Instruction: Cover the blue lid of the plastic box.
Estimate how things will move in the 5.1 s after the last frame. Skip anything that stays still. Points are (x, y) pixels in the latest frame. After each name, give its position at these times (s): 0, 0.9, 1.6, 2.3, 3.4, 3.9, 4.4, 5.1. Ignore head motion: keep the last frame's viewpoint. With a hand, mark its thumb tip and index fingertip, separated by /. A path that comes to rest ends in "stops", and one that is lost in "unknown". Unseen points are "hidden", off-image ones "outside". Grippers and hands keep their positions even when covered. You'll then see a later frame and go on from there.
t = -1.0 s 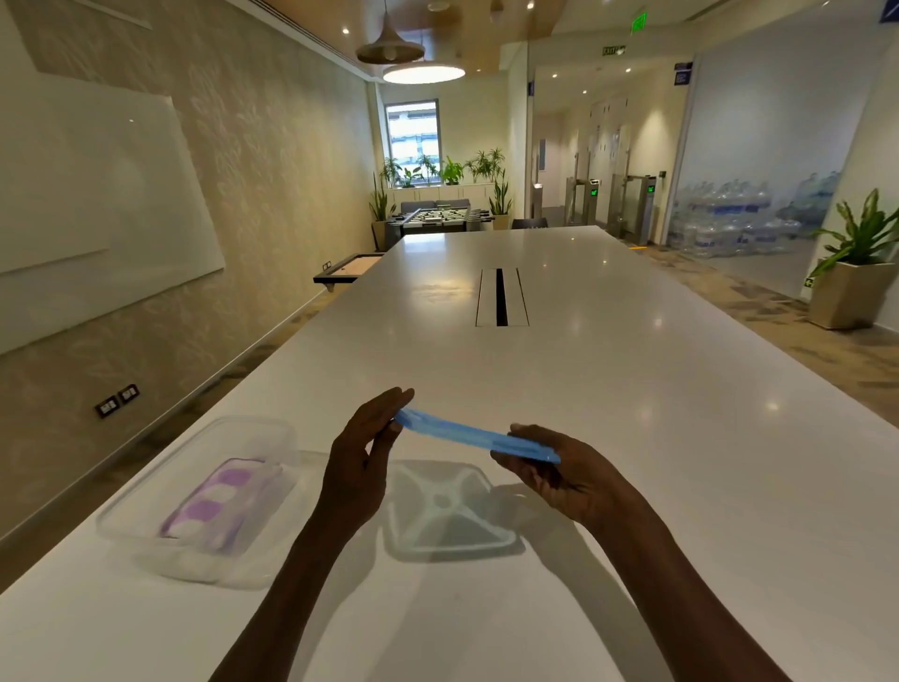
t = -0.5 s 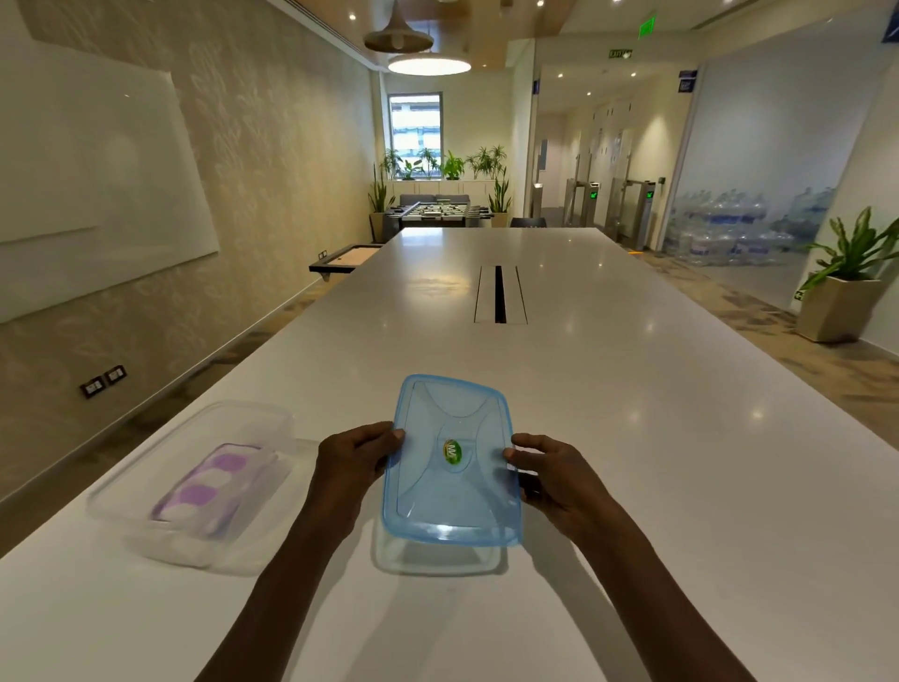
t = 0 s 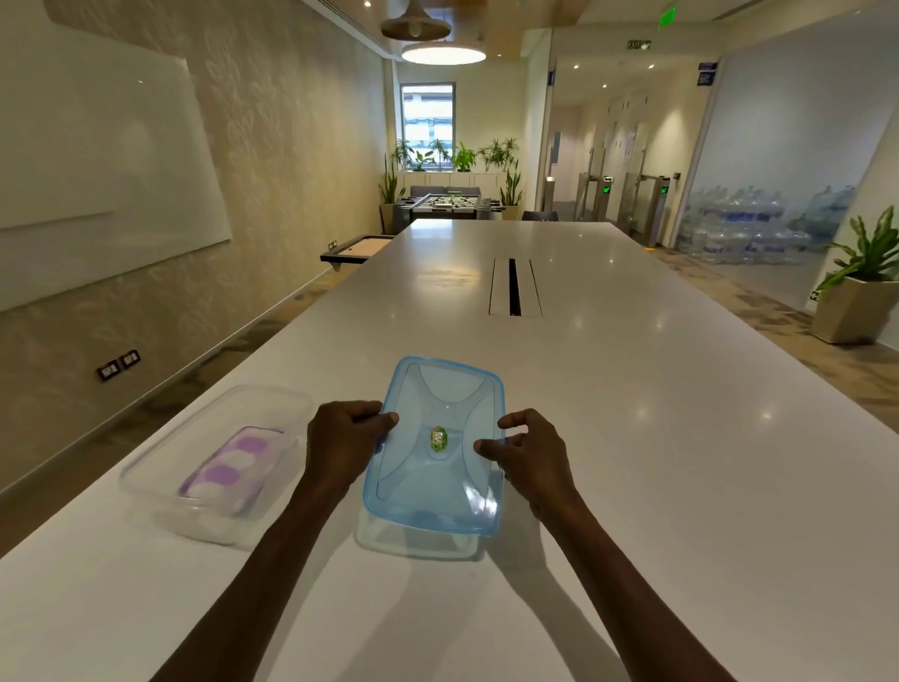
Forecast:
blue plastic lid: (438, 444) (224, 416) (210, 430) (225, 438) (231, 438) stops
left hand: (394, 414)/(395, 413) (195, 390)/(192, 386) (186, 405)/(178, 406) (180, 411)/(177, 414) (183, 411)/(179, 441) (179, 411)/(190, 430) (213, 378)/(216, 403) (219, 385)/(220, 398)
right hand: (477, 446)/(500, 428) (264, 418)/(289, 406) (241, 426)/(259, 412) (263, 427)/(286, 425) (282, 413)/(305, 393) (286, 417)/(305, 391) stops

